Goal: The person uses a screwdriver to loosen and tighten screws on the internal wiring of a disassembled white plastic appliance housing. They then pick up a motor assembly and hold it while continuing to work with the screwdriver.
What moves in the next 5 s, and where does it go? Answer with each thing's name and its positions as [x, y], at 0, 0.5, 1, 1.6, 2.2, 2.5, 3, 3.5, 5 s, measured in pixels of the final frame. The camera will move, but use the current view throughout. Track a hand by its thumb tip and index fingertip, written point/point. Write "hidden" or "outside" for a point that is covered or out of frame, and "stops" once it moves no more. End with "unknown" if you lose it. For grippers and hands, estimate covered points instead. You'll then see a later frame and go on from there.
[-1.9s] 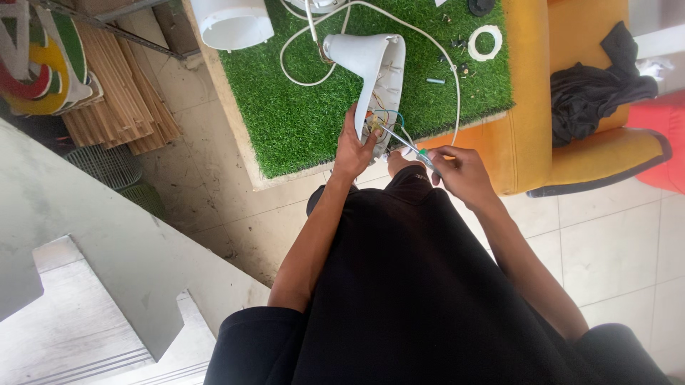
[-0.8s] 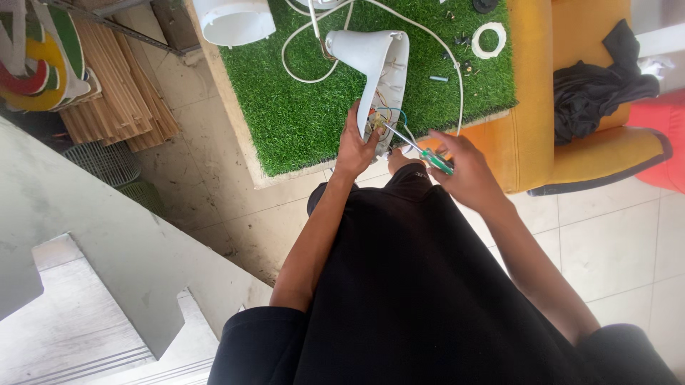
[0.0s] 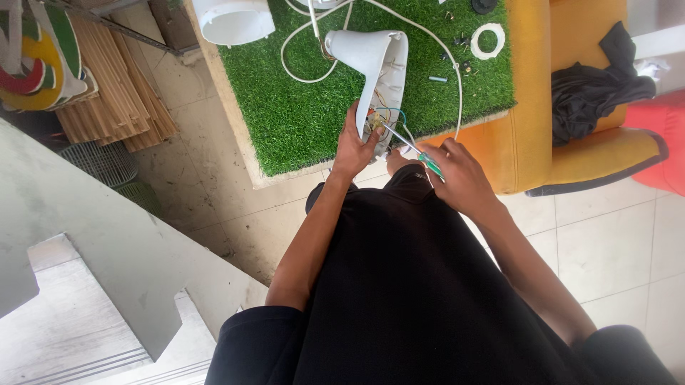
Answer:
green-handled screwdriver: [418, 154] [419, 152] [417, 154] [425, 149] [423, 151] [423, 153] [426, 154] [430, 150] [401, 110]
left hand: [381, 129]/[359, 99] [378, 123]/[357, 99] [377, 123]/[357, 99] [377, 124]/[357, 100] [376, 123]/[358, 99] [376, 123]/[357, 99] [378, 125]/[357, 102] [375, 130]/[379, 111] [378, 128]/[377, 120]
right hand: [429, 172]/[423, 145] [431, 168]/[428, 148] [431, 155]/[426, 156] [435, 162]/[431, 144] [437, 156]/[435, 147] [431, 162]/[434, 150] [439, 160]/[437, 152] [439, 161]/[445, 146] [384, 132]/[382, 133]

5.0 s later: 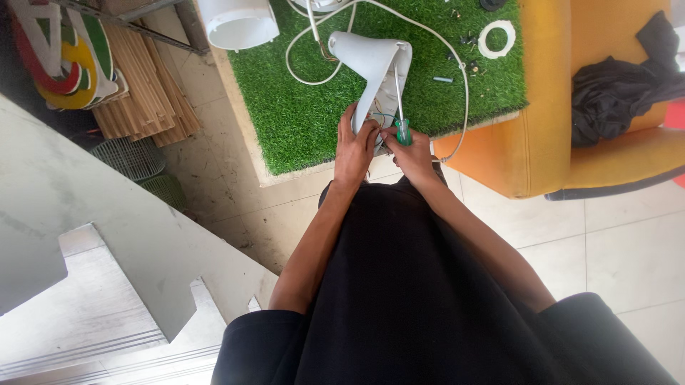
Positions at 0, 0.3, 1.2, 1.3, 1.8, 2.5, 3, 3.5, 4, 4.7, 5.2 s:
white plastic fan base housing: [381, 84] [381, 83] [382, 84] [383, 84] [382, 84] [382, 83] [381, 84] [383, 82] [380, 84] [359, 98] [355, 78]
green-handled screwdriver: [401, 113] [399, 108] [397, 110] [397, 109] [398, 108] [398, 108] [508, 74] [472, 83] [400, 115] [410, 111] [400, 92]
small yellow circuit board with wires: hidden hidden hidden hidden hidden hidden [373, 128] [375, 129] [373, 130] [365, 132] [361, 112]
white power cord: [462, 66] [462, 67] [462, 66] [463, 65] [463, 65] [462, 65] [463, 64] [463, 64] [464, 66] [455, 63] [450, 37]
left hand: [377, 131]/[376, 124] [377, 131]/[375, 123] [375, 136]/[375, 119] [376, 137]/[375, 119] [375, 136]/[376, 120] [375, 135]/[375, 120] [376, 137]/[373, 121] [379, 135]/[373, 119] [374, 139]/[368, 124] [368, 139]/[354, 127] [356, 109]/[349, 108]
right hand: [385, 135]/[383, 136] [380, 128]/[380, 131] [378, 130]/[379, 130] [377, 130]/[379, 130] [378, 129]/[379, 131] [379, 130]/[380, 131] [473, 92]/[476, 94] [447, 105]/[447, 105] [392, 138]/[390, 136] [393, 137]/[398, 136] [386, 117]/[392, 114]

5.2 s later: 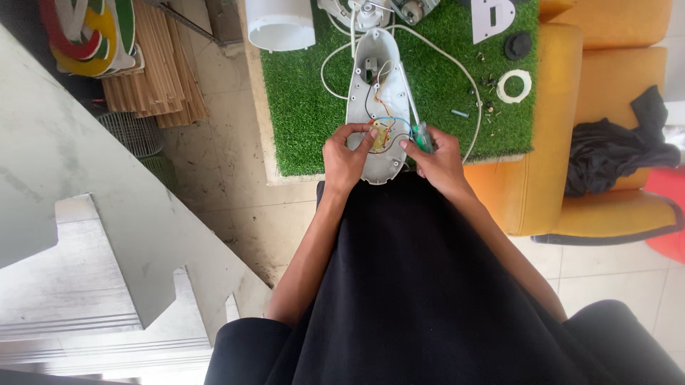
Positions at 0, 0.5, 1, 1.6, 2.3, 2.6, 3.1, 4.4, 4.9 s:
green-handled screwdriver: [418, 124] [437, 105] [421, 120] [444, 104] [444, 98] [416, 127] [426, 114] [475, 24] [451, 37]
small yellow circuit board with wires: [379, 136] [385, 133] [384, 138] [387, 129] [392, 129] [394, 127] [406, 110] [426, 43] [412, 65]
white power cord: [472, 83] [475, 78] [477, 79] [477, 79] [475, 78] [476, 76] [473, 76] [434, 97] [425, 103]
left hand: [375, 133]/[368, 130] [380, 128]/[373, 126] [379, 136]/[371, 135] [378, 114]/[380, 126] [380, 116]/[383, 129] [381, 115]/[384, 127] [357, 109]/[366, 109] [357, 128]/[357, 93] [358, 133]/[362, 94]
right hand: [402, 145]/[407, 143] [412, 137]/[423, 126] [414, 143]/[420, 138] [432, 131]/[436, 125] [425, 127]/[434, 115] [407, 146]/[415, 126] [411, 122]/[423, 114] [433, 49]/[454, 47] [419, 74]/[440, 65]

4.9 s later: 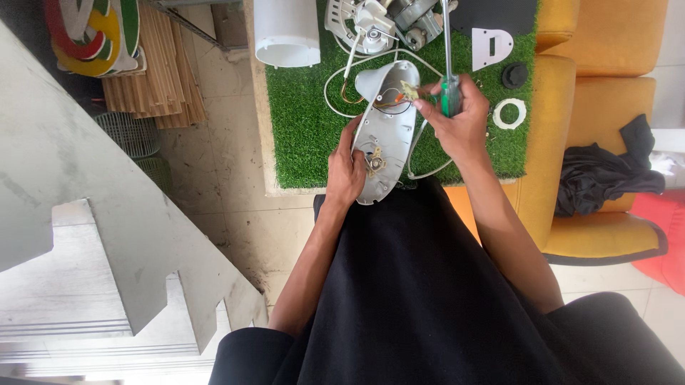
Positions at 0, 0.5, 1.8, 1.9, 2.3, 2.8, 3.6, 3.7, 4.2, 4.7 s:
white plastic fan base housing: [383, 128] [386, 139] [401, 153] [402, 153] [406, 150] [398, 132] [395, 126] [397, 124] [398, 126] [393, 129]
green-handled screwdriver: [448, 70] [446, 99] [534, 100] [525, 103] [515, 83] [473, 73] [425, 162] [434, 149] [427, 142] [413, 140]
small yellow circuit board with wires: [410, 92] [416, 117] [429, 135] [427, 138] [421, 120] [414, 99] [406, 93] [409, 92] [419, 100] [415, 106]
white power cord: [421, 130] [464, 88] [478, 101] [479, 100] [471, 91] [454, 82] [463, 97] stops
left hand: [354, 152]/[359, 115] [354, 162]/[358, 128] [374, 164]/[372, 144] [376, 164]/[374, 145] [382, 161]/[379, 141] [380, 144]/[373, 122] [386, 160]/[369, 116] [388, 161]/[369, 114] [387, 170]/[374, 115] [378, 150]/[372, 121]
right hand: [416, 102]/[437, 94] [414, 135]/[436, 119] [484, 137]/[506, 125] [479, 139]/[498, 129] [468, 113]/[484, 109] [449, 109]/[462, 101] [417, 178]/[426, 172] [420, 171]/[429, 167] [406, 170]/[424, 159] [394, 170]/[409, 152]

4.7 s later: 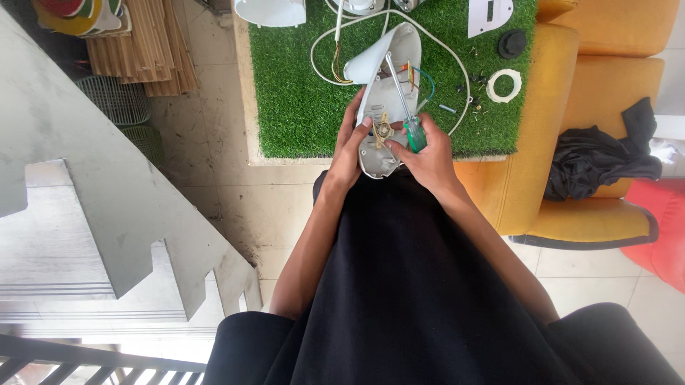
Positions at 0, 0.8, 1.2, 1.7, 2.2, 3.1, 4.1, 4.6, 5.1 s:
green-handled screwdriver: [407, 112] [400, 111] [386, 115] [396, 116] [392, 116] [394, 110] [387, 108] [387, 108] [395, 107]
small yellow circuit board with wires: [410, 75] [406, 72] [389, 71] [391, 71] [391, 75] [393, 77] [397, 82] stops
left hand: [369, 121]/[364, 92] [363, 122]/[361, 102] [353, 134]/[349, 106] [365, 131]/[351, 106] [367, 141]/[350, 107] [375, 146]/[353, 107] [376, 149]/[356, 108] stops
right hand: [386, 143]/[402, 125] [379, 143]/[394, 118] [377, 140]/[382, 120] [385, 138]/[389, 125] [380, 139]/[385, 122] [381, 137]/[391, 115] [379, 143]/[389, 123] [377, 142]/[386, 116] [381, 145]/[394, 130]

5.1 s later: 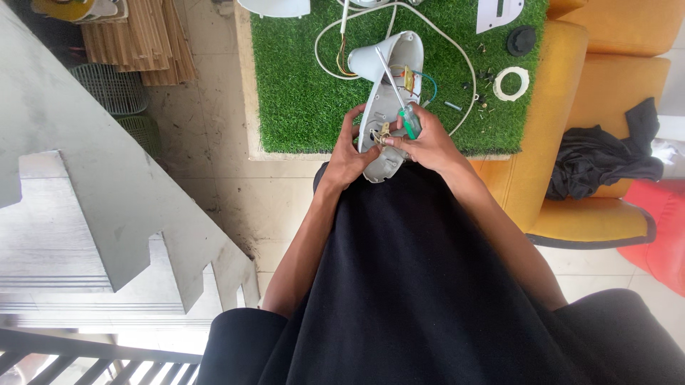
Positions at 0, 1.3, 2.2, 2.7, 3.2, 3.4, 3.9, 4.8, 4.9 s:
white plastic fan base housing: [387, 102] [390, 101] [388, 100] [387, 106] [389, 119] [379, 121] [352, 109] [357, 98] [361, 100]
green-handled screwdriver: [402, 104] [404, 102] [408, 105] [459, 111] [453, 98] [464, 85] [441, 134] [461, 134] [477, 133]
small yellow circuit board with wires: [409, 79] [412, 82] [408, 82] [423, 82] [425, 107] [424, 93] [385, 114] [372, 115] [375, 116]
white power cord: [471, 66] [471, 66] [471, 66] [471, 66] [466, 65] [459, 57] [468, 72] stops
left hand: [383, 149]/[367, 104] [383, 150]/[368, 105] [387, 150]/[365, 109] [383, 156]/[372, 116] [381, 167]/[368, 123] [370, 164]/[358, 126] [338, 152]/[327, 117] [345, 144]/[337, 113] [349, 147]/[339, 112]
right hand: [387, 142]/[401, 128] [389, 144]/[404, 129] [390, 141]/[402, 130] [421, 137]/[433, 132] [411, 123]/[433, 105] [423, 103]/[442, 93] [425, 149]/[431, 136] [443, 156]/[455, 154] [456, 151]/[469, 151]

